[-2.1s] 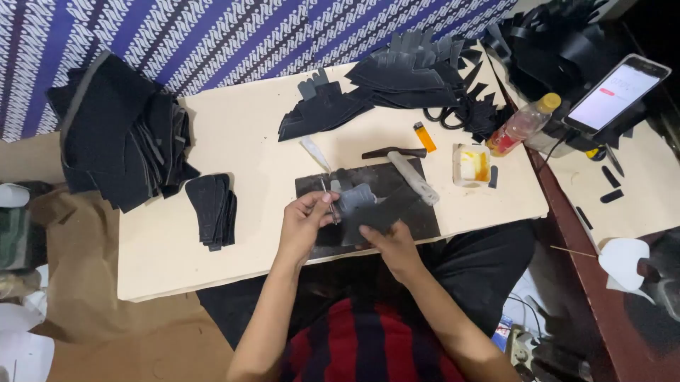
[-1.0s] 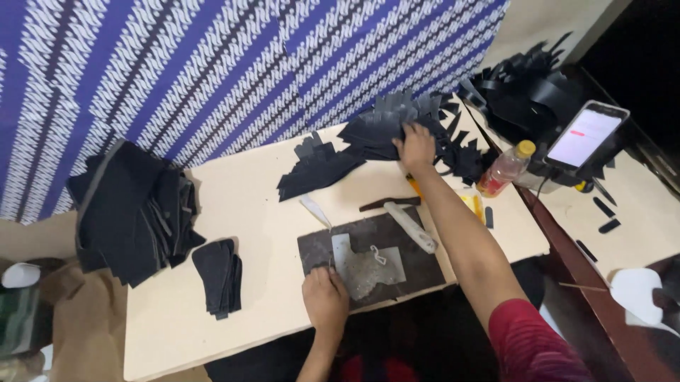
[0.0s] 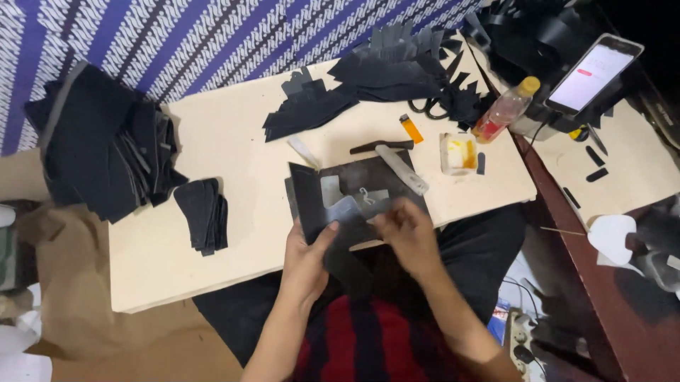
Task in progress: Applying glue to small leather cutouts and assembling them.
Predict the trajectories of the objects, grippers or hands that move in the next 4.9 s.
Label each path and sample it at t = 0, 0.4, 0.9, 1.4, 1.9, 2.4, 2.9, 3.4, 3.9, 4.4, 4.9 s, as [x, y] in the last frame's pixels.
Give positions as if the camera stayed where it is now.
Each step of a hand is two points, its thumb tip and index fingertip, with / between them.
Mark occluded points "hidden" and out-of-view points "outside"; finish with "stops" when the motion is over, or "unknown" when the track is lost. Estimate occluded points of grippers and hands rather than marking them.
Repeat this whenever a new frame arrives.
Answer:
thin metal hole punch: hidden hidden hidden hidden hidden [303, 205] [303, 205] [306, 205] [292, 197] [294, 202] [311, 206]
black leather cutout: [338, 225] [337, 230] [334, 231] [335, 236] [332, 218] [332, 215] [332, 215] [333, 215] [327, 215] [329, 216] [331, 220]
left hand: [333, 225]/[324, 211] [332, 227]/[329, 217] [345, 231]/[331, 223] [349, 243]/[334, 231] [323, 214]/[301, 215] [330, 218]/[310, 218] [330, 217]/[311, 218] [330, 217]/[312, 218] [298, 195]/[307, 191] [304, 200]/[304, 197] [324, 205]/[326, 208]
right hand: [379, 220]/[387, 220] [367, 220]/[369, 212] [362, 241]/[353, 227] [358, 229]/[357, 229] [338, 196]/[339, 197] [341, 190]/[342, 191] [340, 196]/[341, 193] [337, 198]/[336, 198] [339, 214]/[336, 207] [351, 218]/[336, 206] [351, 219]/[334, 210]

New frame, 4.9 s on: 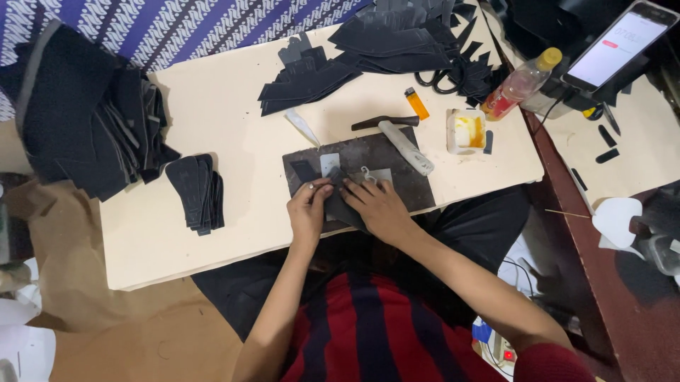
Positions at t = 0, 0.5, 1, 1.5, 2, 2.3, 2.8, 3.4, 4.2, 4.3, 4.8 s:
hammer with white handle: [399, 141] [399, 141] [399, 141] [398, 136] [361, 189] [388, 194] [394, 130] [398, 136] [398, 136] [398, 136] [395, 129]
thin metal hole punch: [316, 186] [317, 186] [323, 185] [337, 182] [335, 179] [338, 184] [284, 173] [293, 187] [329, 203] [329, 199] [310, 196]
black leather cutout: [337, 202] [338, 203] [339, 203] [344, 198] [344, 198] [346, 202] [338, 194] [333, 195] [348, 190] [348, 185] [313, 74]
left hand: [330, 185]/[332, 189] [328, 187]/[333, 186] [332, 186]/[338, 187] [342, 181]/[341, 185] [338, 185]/[340, 188] [341, 184]/[341, 192] [289, 174]/[301, 179] [302, 189]/[309, 190] [336, 205]/[342, 199] [336, 200]/[341, 193] [308, 101]/[315, 102]
right hand: [358, 201]/[340, 191] [358, 201]/[342, 192] [357, 204]/[344, 194] [397, 149]/[404, 130] [361, 200]/[367, 193] [367, 201]/[384, 213] [390, 139]/[402, 133] [344, 174]/[360, 160] [359, 165]/[356, 164] [361, 161]/[364, 157] [408, 152]/[415, 137]

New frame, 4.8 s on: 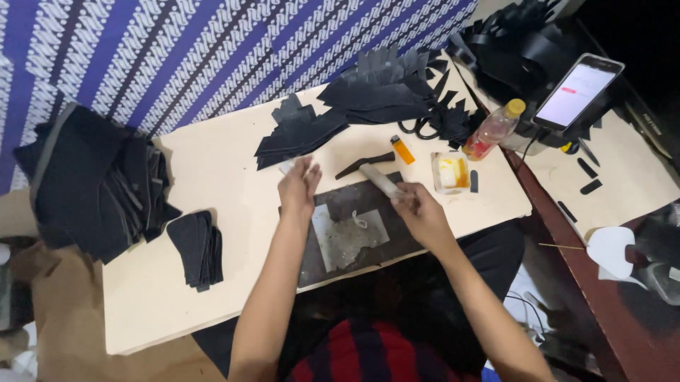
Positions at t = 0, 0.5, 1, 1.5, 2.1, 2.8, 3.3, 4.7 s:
thin metal hole punch: [303, 251] [286, 248] hidden hidden hidden hidden hidden hidden
black leather cutout: hidden hidden [366, 101] [335, 256] [335, 278] [337, 277] [341, 283] [331, 251]
left hand: [299, 160]/[306, 160] [287, 250]/[303, 244] [296, 251]/[314, 237] [336, 256]/[339, 257] [326, 268]/[331, 256] [327, 260]/[336, 268] [327, 261]/[337, 273] [331, 260]/[328, 245]
right hand: [394, 203]/[400, 188] [387, 99]/[391, 87] [373, 115]/[369, 109] [366, 249]/[373, 241] [353, 278]/[351, 260] [359, 267]/[355, 250] [360, 263]/[358, 260] [336, 232]/[336, 226]

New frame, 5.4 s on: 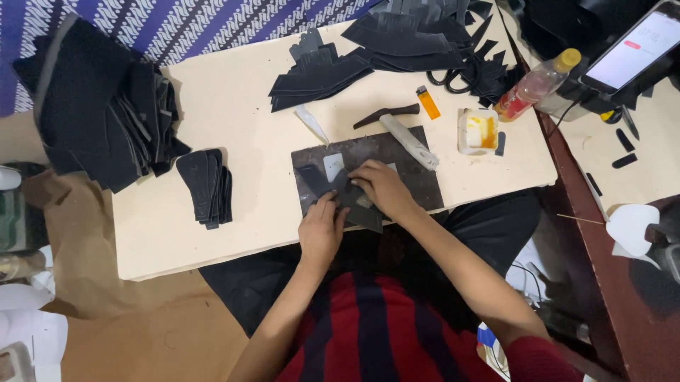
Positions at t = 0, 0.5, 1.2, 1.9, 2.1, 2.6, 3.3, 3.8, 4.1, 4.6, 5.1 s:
hammer with white handle: [403, 137] [403, 137] [403, 137] [403, 137] [403, 137] [403, 137] [392, 120] [372, 186] [369, 204] [392, 137] [395, 144]
thin metal hole punch: hidden hidden [305, 186] [325, 186] [325, 186] [335, 189] [343, 187] [345, 186] [324, 181] [290, 174] [298, 192]
black leather cutout: [346, 197] [346, 199] [339, 198] [344, 204] [345, 205] [348, 206] [352, 204] [354, 208] [352, 212] [346, 205] [343, 204]
left hand: [348, 207]/[338, 205] [348, 208]/[342, 196] [309, 189]/[324, 188] [330, 184]/[337, 187] [330, 185]/[338, 187] [342, 188]/[347, 191] [349, 186]/[348, 191] [347, 187]/[348, 191] [348, 190]/[351, 196] [295, 174]/[306, 176] [306, 195]/[313, 192]
right hand: [350, 172]/[351, 177] [351, 182]/[347, 181] [362, 201]/[348, 181] [362, 202]/[349, 184] [362, 202]/[351, 188] [363, 206]/[352, 190] [395, 132]/[403, 123] [371, 203]/[379, 184] [368, 217]/[382, 214] [390, 146]/[400, 131] [349, 181]/[364, 167]

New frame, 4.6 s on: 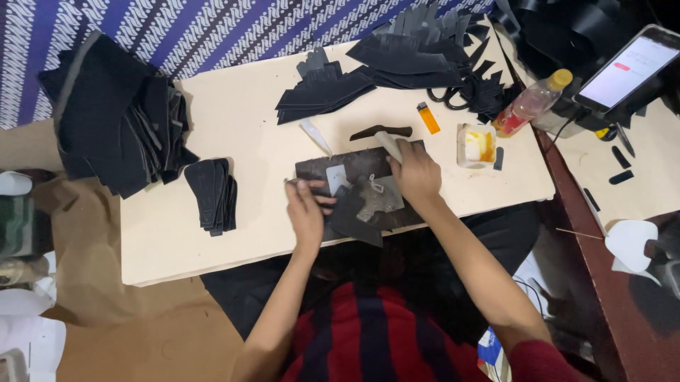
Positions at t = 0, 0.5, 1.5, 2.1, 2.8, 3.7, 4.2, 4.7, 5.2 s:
thin metal hole punch: [292, 183] [300, 200] hidden [329, 218] [314, 216] [321, 231] [321, 229] [317, 224] hidden
black leather cutout: [346, 213] [343, 213] [355, 221] [358, 226] [372, 211] [351, 241] [353, 241] [384, 204] [360, 216]
left hand: [297, 182]/[308, 184] [307, 203]/[314, 200] [349, 221]/[346, 227] [355, 227]/[352, 236] [350, 214]/[330, 192] [354, 231]/[352, 242] [351, 227]/[350, 239] [351, 220]/[341, 202] [341, 209]/[338, 219]
right hand: [390, 157]/[399, 142] [350, 190]/[365, 177] [364, 202]/[380, 185] [365, 202]/[390, 191] [361, 224]/[406, 195] [366, 232]/[364, 220] [383, 221]/[383, 218] [370, 234]/[391, 205] [412, 222]/[408, 205]

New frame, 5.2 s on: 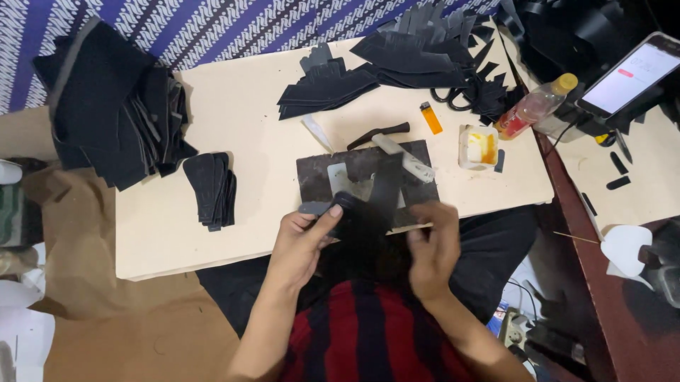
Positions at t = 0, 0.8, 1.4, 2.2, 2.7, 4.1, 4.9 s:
thin metal hole punch: hidden hidden [300, 194] [300, 195] [300, 196] [323, 212] [315, 221]
black leather cutout: [363, 214] [364, 147] [331, 82] hidden hidden hidden hidden
black leather cutout: hidden hidden hidden hidden [403, 50] [352, 203] [350, 205]
left hand: [345, 207]/[341, 217] [299, 184]/[302, 187] [304, 190]/[303, 187] [305, 192]/[303, 186] [305, 194]/[302, 187] [340, 213]/[325, 204] [336, 213]/[327, 216]
right hand: [415, 222]/[412, 205] [365, 158]/[372, 153] [412, 68]/[427, 48] [416, 78]/[435, 57] [417, 74]/[432, 43] [364, 206]/[367, 192] [387, 160]/[397, 136]

